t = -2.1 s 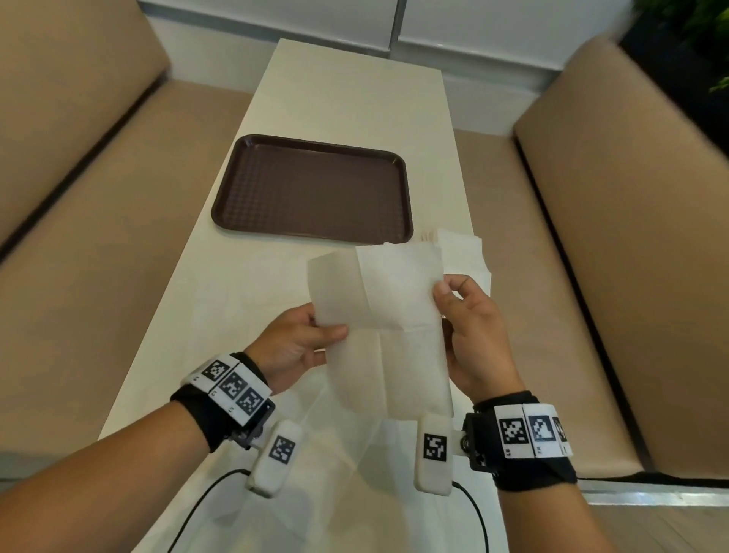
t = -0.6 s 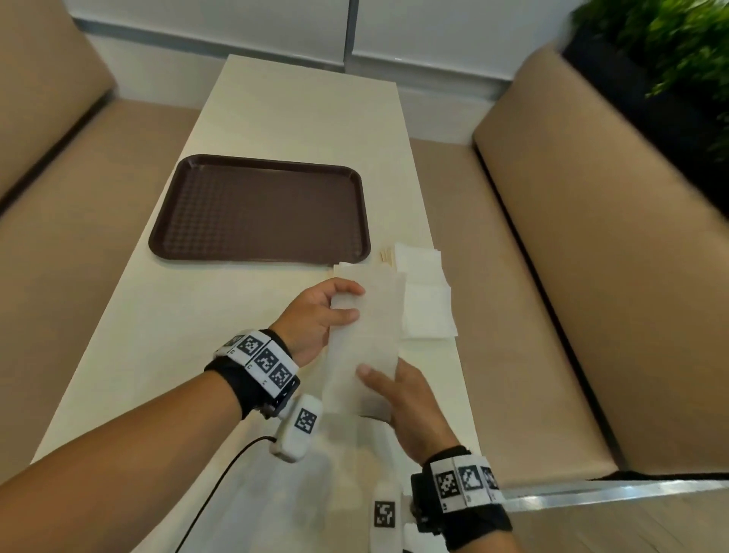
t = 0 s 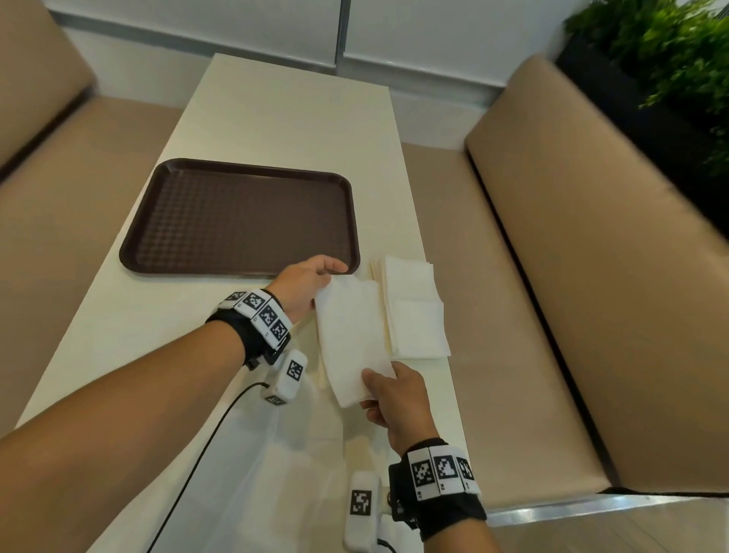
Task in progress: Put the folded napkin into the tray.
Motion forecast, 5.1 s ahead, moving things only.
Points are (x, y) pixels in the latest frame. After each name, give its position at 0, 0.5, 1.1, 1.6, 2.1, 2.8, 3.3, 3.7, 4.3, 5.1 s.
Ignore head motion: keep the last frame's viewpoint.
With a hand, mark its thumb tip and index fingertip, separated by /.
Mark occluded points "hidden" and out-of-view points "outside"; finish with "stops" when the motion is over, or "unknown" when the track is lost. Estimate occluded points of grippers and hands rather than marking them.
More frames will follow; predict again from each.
white paper napkin: hidden hidden (290, 421) (290, 421) (290, 421) (290, 421) (290, 421) (293, 409) (305, 410) (291, 389)
left hand: (325, 279)/(347, 274) (316, 281)/(332, 282) (325, 291)/(332, 281) (342, 295)/(347, 283) (303, 299)/(296, 286) (203, 493)/(194, 431) (199, 491)/(187, 432) (199, 494)/(193, 432) (209, 532)/(252, 410) (171, 344)/(260, 356)
right hand: (368, 373)/(365, 371) (379, 371)/(374, 364) (379, 370)/(374, 377) (378, 363)/(378, 382) (325, 428)/(342, 419) (265, 443)/(291, 406) (257, 451)/(291, 416) (260, 443)/(266, 447) (218, 424)/(222, 436) (291, 375)/(286, 396)

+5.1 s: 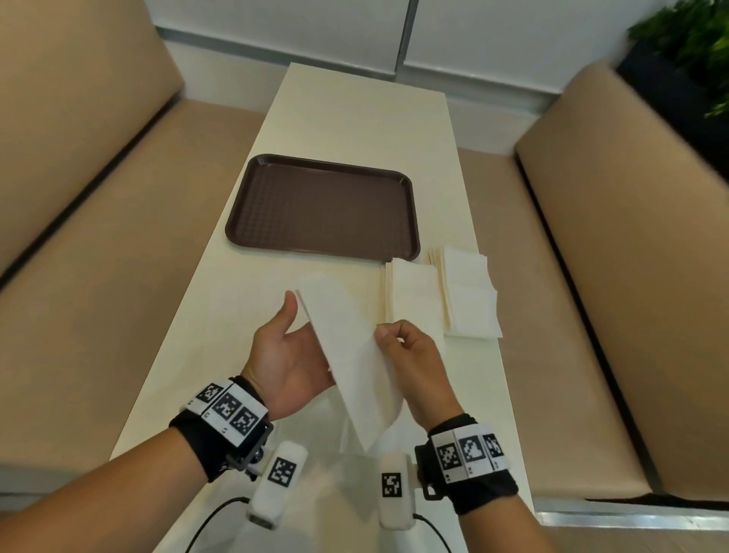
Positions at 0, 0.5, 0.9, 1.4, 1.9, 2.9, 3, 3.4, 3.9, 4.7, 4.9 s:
white paper napkin: (351, 359) (357, 349) (392, 334) (411, 318) (416, 309) (414, 299) (414, 299) (414, 299) (414, 299) hidden hidden
white paper napkin: hidden hidden hidden hidden (381, 387) (337, 389) (339, 387) (363, 378) (360, 363) (420, 310) (422, 300)
left hand: (295, 292)/(352, 312) (328, 258)/(391, 292) (401, 261)/(414, 284) (410, 263)/(416, 259) (415, 257)/(419, 256) (292, 406)/(295, 370) (290, 407)/(295, 369) (321, 357)/(325, 322) (324, 335)/(328, 324) (419, 277)/(422, 280) (409, 267)/(416, 273)
right hand: (379, 328)/(376, 343) (389, 326)/(392, 344) (425, 310)/(430, 313) (438, 333)/(446, 326) (444, 328)/(447, 327) (384, 378)/(391, 389) (376, 372)/(373, 367) (408, 340)/(396, 332) (407, 356)/(408, 341) (413, 342)/(412, 328) (425, 342)/(422, 343)

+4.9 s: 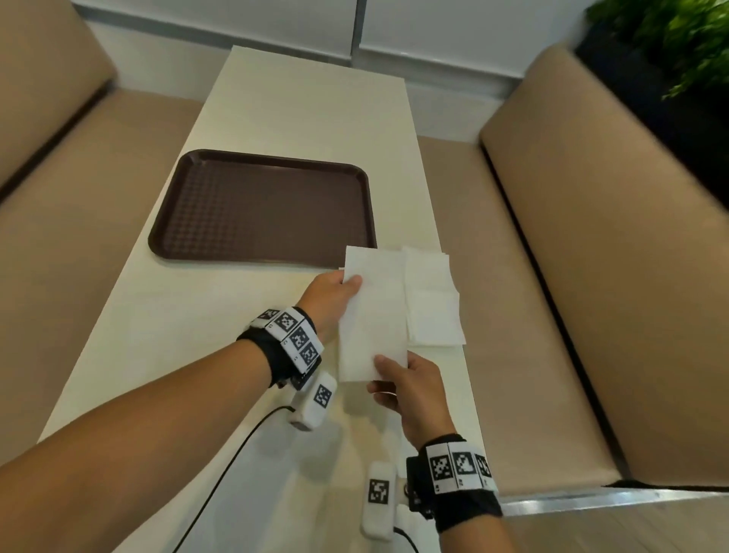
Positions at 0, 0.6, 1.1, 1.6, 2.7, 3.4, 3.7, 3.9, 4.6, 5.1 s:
white paper napkin: hidden hidden (291, 448) (221, 470) (308, 413) (364, 325) (370, 317) (372, 314) (371, 321) (371, 321)
white paper napkin: hidden hidden hidden outside outside outside outside outside outside (216, 501)
left hand: (359, 276)/(368, 281) (362, 294)/(351, 277) (265, 320)/(250, 303) (174, 477)/(170, 397) (301, 381)/(315, 386) (356, 282)/(338, 268) (351, 277)/(361, 274) (354, 285)/(361, 272) (167, 457)/(163, 421) (179, 494)/(176, 447)
right hand: (379, 361)/(376, 361) (384, 355)/(391, 370) (355, 381)/(371, 405) (266, 431)/(276, 430) (338, 391)/(323, 379) (373, 361)/(380, 364) (393, 350)/(396, 352) (395, 349)/(400, 355) (274, 432)/(314, 421) (253, 436)/(259, 430)

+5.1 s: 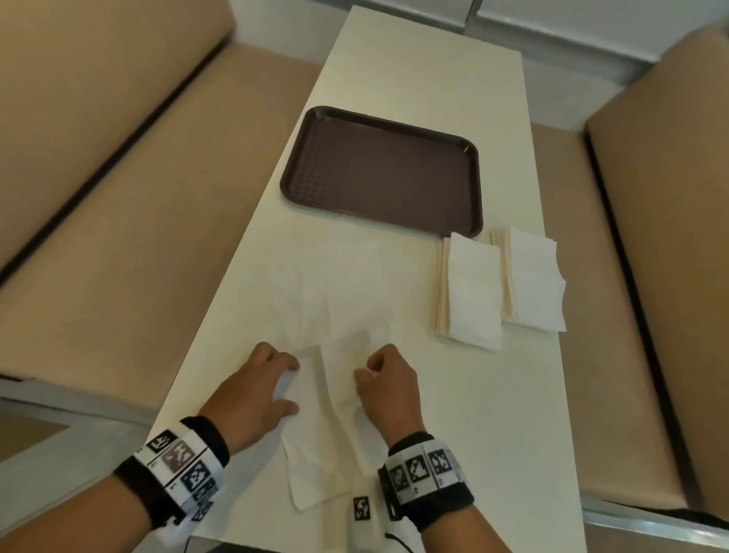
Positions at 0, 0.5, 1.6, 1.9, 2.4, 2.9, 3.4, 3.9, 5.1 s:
white paper napkin: (330, 416) (382, 408) (481, 295) (482, 288) (475, 291) stops
white paper napkin: (359, 287) (359, 287) (359, 287) (359, 287) (359, 287) (359, 287) (359, 287) (335, 301) (384, 330)
left hand: (301, 402)/(299, 365) (329, 375)/(324, 366) (452, 253)/(461, 239) (461, 253)/(474, 243) (468, 272)/(462, 249) (295, 285)/(273, 264) (301, 321)/(287, 287) (312, 305)/(324, 271) (365, 329)/(353, 306)
right hand: (363, 370)/(369, 366) (421, 364)/(406, 351) (481, 338)/(485, 333) (495, 332)/(497, 329) (487, 330)/(503, 334) (388, 328)/(404, 313) (346, 313)/(381, 294) (362, 323)/(392, 305) (401, 347)/(396, 328)

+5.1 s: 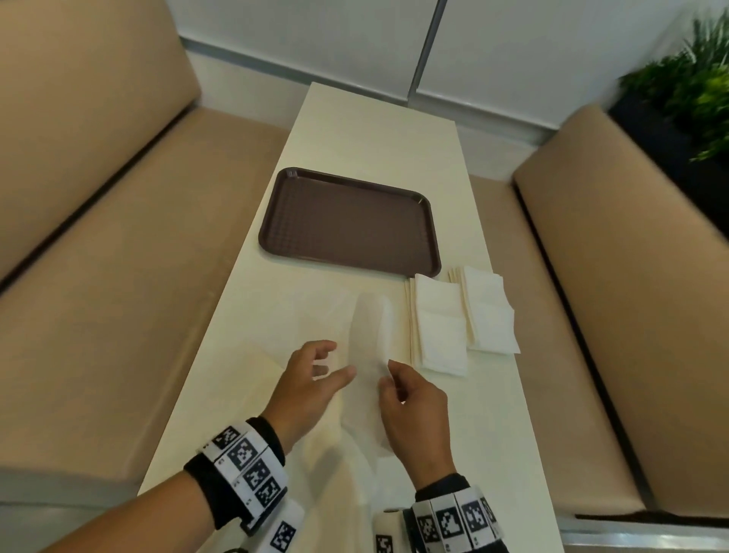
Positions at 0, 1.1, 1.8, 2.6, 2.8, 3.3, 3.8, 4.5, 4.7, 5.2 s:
white paper napkin: (368, 365) (403, 406) (403, 386) (441, 328) (448, 319) stops
white paper napkin: (313, 319) (313, 319) hidden hidden hidden hidden hidden (346, 336) (345, 334) (381, 328)
left hand: (354, 364)/(340, 345) (408, 387)/(415, 363) (376, 341)/(377, 328) (437, 308)/(440, 300) (440, 291)/(445, 285) (429, 292)/(428, 277) (369, 286)/(350, 272) (328, 334)/(314, 319) (346, 324)/(338, 299) (352, 314)/(349, 294)
right hand: (387, 377)/(380, 361) (440, 398)/(422, 376) (427, 365)/(422, 376) (445, 345)/(439, 339) (455, 343)/(450, 340) (460, 344)/(463, 362) (486, 347)/(492, 367) (362, 368)/(383, 348) (369, 359)/(398, 329) (397, 349)/(382, 343)

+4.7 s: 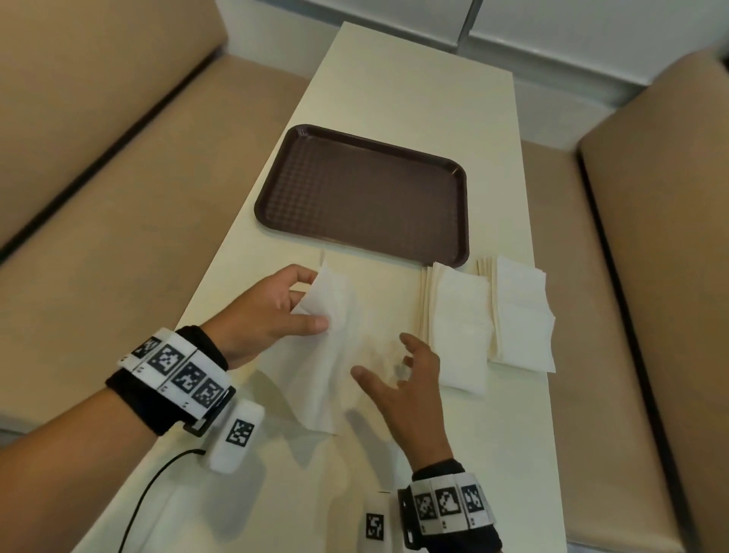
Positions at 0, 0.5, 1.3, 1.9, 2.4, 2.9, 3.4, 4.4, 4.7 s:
white paper napkin: (310, 351) (344, 353) (386, 372) (364, 373) (369, 400) (413, 384) (466, 322) (465, 328) (462, 329)
left hand: (328, 327)/(325, 293) (326, 323)/(331, 293) (330, 406)/(335, 382) (318, 377)/(316, 356) (350, 436)/(399, 420) (393, 337)/(398, 329) (444, 299)/(457, 278) (458, 304)/(459, 273) (456, 308)/(456, 275)
right hand: (356, 369)/(400, 333) (388, 366)/(373, 353) (435, 367)/(412, 354) (418, 382)/(398, 373) (389, 372)/(364, 383) (425, 370)/(418, 345) (479, 361)/(490, 353) (463, 353)/(485, 361) (456, 359)/(483, 361)

